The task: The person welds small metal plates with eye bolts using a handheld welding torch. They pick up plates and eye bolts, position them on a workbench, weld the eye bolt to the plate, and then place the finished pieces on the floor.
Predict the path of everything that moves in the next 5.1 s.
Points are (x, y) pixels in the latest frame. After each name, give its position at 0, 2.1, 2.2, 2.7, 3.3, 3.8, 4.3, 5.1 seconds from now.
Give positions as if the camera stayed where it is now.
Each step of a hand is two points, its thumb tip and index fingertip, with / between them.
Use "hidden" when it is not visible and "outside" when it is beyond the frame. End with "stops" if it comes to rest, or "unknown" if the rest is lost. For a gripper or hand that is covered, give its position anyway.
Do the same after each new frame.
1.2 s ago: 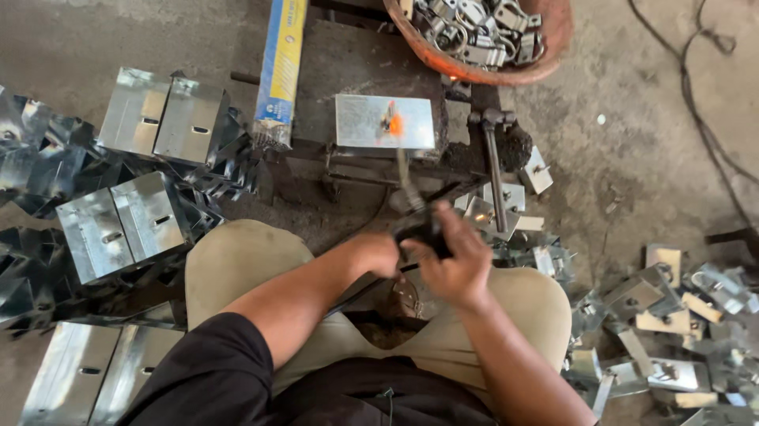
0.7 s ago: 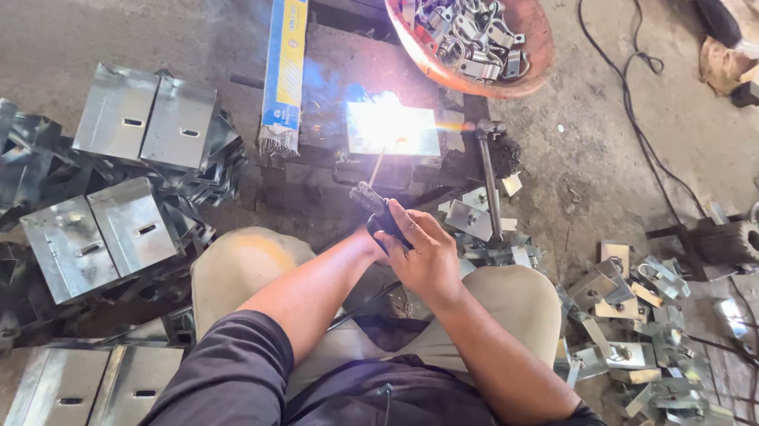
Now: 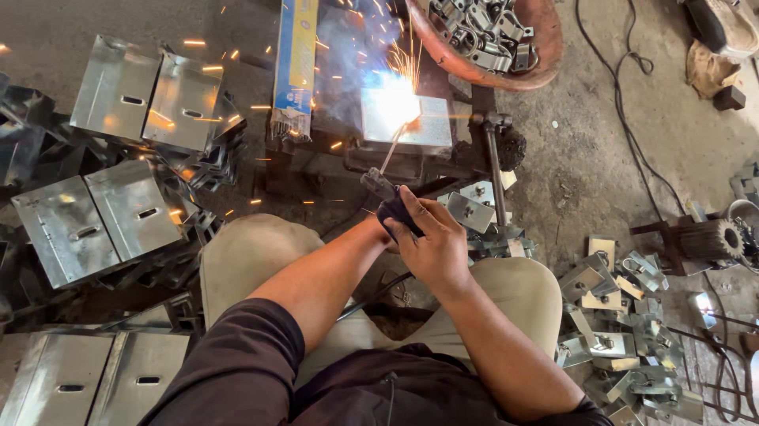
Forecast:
black welding electrode holder: (395, 207) (512, 307) (510, 307) (518, 311) hidden hidden hidden (558, 320)
metal plate with attached ring: (406, 120) (377, 88) (370, 76) (638, 209) (672, 316) hidden hidden hidden
slotted metal plate: (183, 102) (183, 102) (183, 102) (183, 102) (183, 102) (183, 102) (191, 98) (413, 152)
left hand: (453, 239)/(450, 212) (346, 131)/(345, 60) (326, 142)/(333, 73) (662, 259)/(717, 201) (410, 182)/(405, 146) (199, 151)/(176, 129) (179, 165)/(172, 141) (396, 196)/(410, 191)
right hand: (389, 222)/(402, 187) (522, 305)/(502, 303) (523, 304)/(508, 309) (532, 313)/(527, 323) (584, 293)/(572, 302) (553, 228)/(549, 237) (518, 200)/(515, 206) (490, 181)/(486, 192)

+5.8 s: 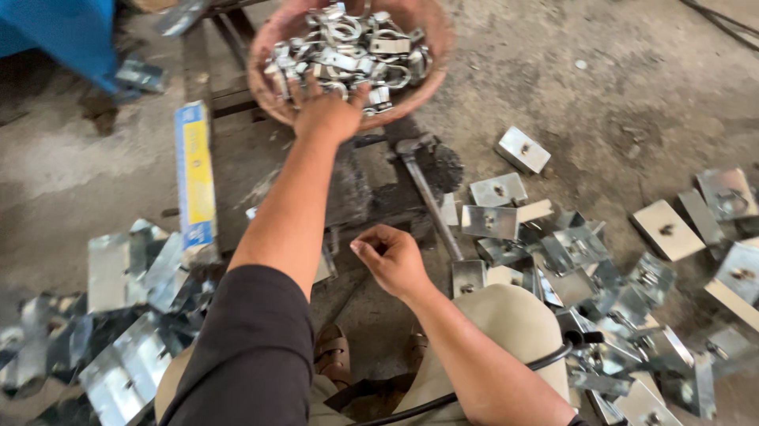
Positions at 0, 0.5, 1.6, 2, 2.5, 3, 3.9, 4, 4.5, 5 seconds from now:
black welding electrode holder: (584, 340) (584, 340) (584, 340) (584, 340) (584, 340) (584, 340) (584, 340) (584, 340) (605, 314) (412, 272)
slotted metal plate: (320, 258) (320, 258) (320, 258) (320, 258) (320, 258) (305, 256) (299, 205) stops
metal eye ring with clip: hidden (353, 152) (286, 227) (289, 224) (307, 223) (297, 237) (299, 193) (297, 195) (292, 195) (291, 196)
ball-peen hammer: (422, 189) (422, 189) (401, 186) (383, 207) (351, 247) (411, 212) (398, 227) stops
left hand: (367, 88)/(338, 89) (336, 143)/(340, 146) (282, 206)/(278, 204) (285, 204)/(286, 201) (302, 207)/(295, 194) (281, 220)/(275, 206) (297, 194)/(299, 186) (295, 194)/(297, 187) (274, 189)/(277, 187) (284, 193)/(282, 189)
right hand: (356, 244)/(358, 247) (382, 234)/(414, 201) (416, 230)/(419, 229) (481, 246)/(490, 235) (388, 303)/(395, 291) (442, 242)/(454, 233) (555, 260)/(575, 242) (596, 289)/(626, 279) (630, 304)/(629, 294) (457, 215)/(453, 219)

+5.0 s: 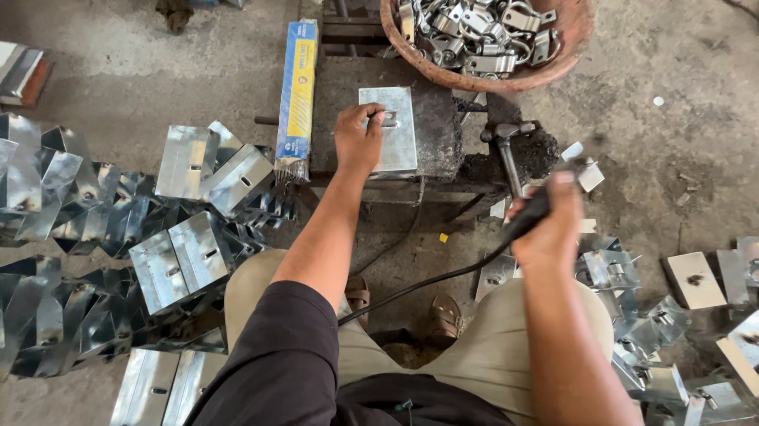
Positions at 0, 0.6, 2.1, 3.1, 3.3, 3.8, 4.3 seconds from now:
black welding electrode holder: (534, 211) (480, 187) (478, 183) (499, 184) (510, 176) (531, 181) (554, 187)
metal eye ring with clip: (387, 120) (384, 114) hidden (392, 116) (390, 116) (394, 127) (407, 122)
left hand: (380, 115)/(381, 110) (376, 111)/(377, 108) (375, 109)/(376, 107) (375, 111)/(376, 106) (376, 110)/(376, 105) (415, 168)/(355, 142) (338, 165)/(375, 152)
right hand: (570, 176)/(558, 180) (451, 194)/(480, 170) (452, 197)/(473, 175) (466, 191)/(496, 173) (481, 185)/(508, 169) (502, 184)/(528, 166) (531, 185)/(547, 173)

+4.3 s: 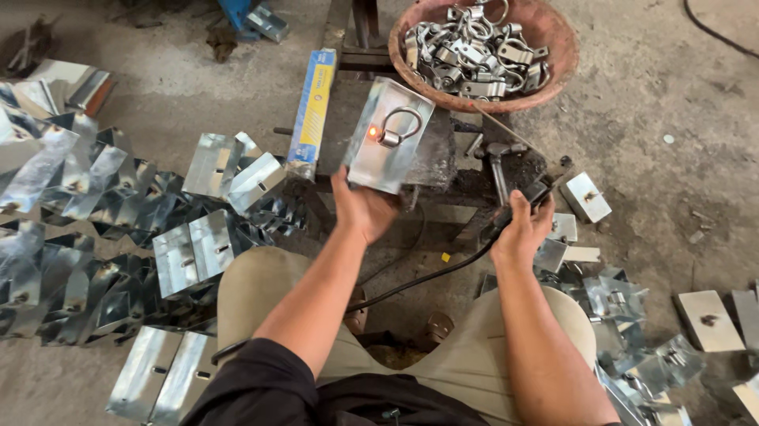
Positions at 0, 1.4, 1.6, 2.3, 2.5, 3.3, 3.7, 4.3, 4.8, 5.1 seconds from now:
black welding electrode holder: (534, 195) (478, 205) (474, 205) (475, 208) (474, 206) (476, 199) (441, 198) (394, 222) stops
slotted metal plate: (389, 136) (395, 156) (397, 156) (399, 156) (400, 155) (406, 152) (399, 159) stops
metal eye ring with clip: (397, 128) (400, 152) hidden hidden hidden hidden (385, 150) hidden hidden hidden
left hand: (344, 168)/(378, 161) (354, 190)/(356, 130) (354, 192)/(356, 131) (359, 190)/(360, 131) (359, 189)/(360, 130) (364, 185)/(361, 125) (415, 275)/(425, 242) (438, 305)/(455, 278) stops
right hand: (516, 195)/(533, 186) (455, 210)/(487, 186) (452, 212)/(479, 188) (456, 212)/(477, 190) (455, 211)/(475, 188) (456, 203)/(472, 190) (432, 214)/(461, 180) (363, 235)/(363, 202) stops

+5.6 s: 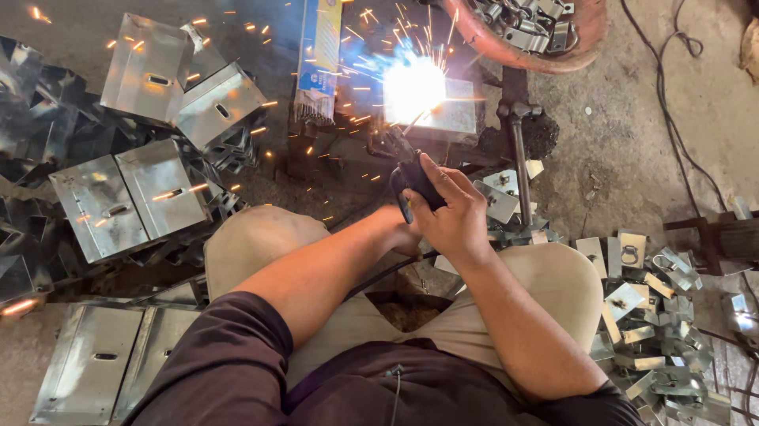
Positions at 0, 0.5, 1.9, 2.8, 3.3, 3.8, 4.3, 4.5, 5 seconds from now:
black welding electrode holder: (415, 175) (414, 174) (537, 305) (564, 326) stops
slotted metal plate: (431, 103) (431, 103) (427, 76) outside outside hidden hidden hidden hidden
slotted metal plate: (146, 67) (146, 67) (146, 67) (146, 67) (146, 67) (146, 67) (116, 58) (139, 27) (419, 142)
left hand: (420, 258)/(428, 228) (419, 259)/(425, 227) (380, 118)/(394, 39) (600, 279)/(628, 246) (288, 184)/(277, 160) (190, 142)/(171, 127) (162, 121)/(146, 104) (136, 46)/(142, 43) (426, 203)/(449, 189)
right hand: (408, 194)/(423, 154) (410, 193)/(421, 155) (528, 302)/(501, 300) (560, 320)/(551, 325) (617, 255)/(608, 264) (546, 190)/(546, 200) (509, 170)/(509, 176) (519, 165)/(519, 175) (503, 170)/(501, 178)

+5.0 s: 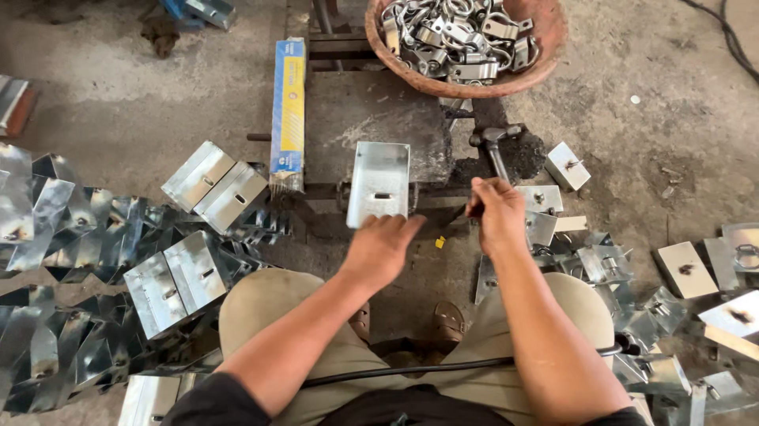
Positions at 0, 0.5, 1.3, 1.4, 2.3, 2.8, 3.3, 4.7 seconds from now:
slotted metal plate: (379, 185) (384, 197) (384, 197) (384, 197) (384, 197) (384, 197) (384, 197) (383, 156)
ball-peen hammer: (497, 162) (497, 162) (497, 162) (497, 162) (494, 167) (526, 108) (419, 202) (509, 189)
left hand: (395, 236)/(415, 218) (445, 166)/(428, 147) (444, 56)/(437, 41) (449, 51)/(439, 43) (377, 139)/(367, 139) (377, 138)/(374, 135) (385, 153)/(381, 147) (386, 156)/(383, 137)
right hand: (477, 181)/(479, 190) (426, 201)/(429, 200) (442, 187)/(443, 187) (443, 186)/(444, 185) (498, 201)/(506, 183) (520, 179)/(520, 171) (435, 239)/(436, 227) (551, 220)/(558, 204)

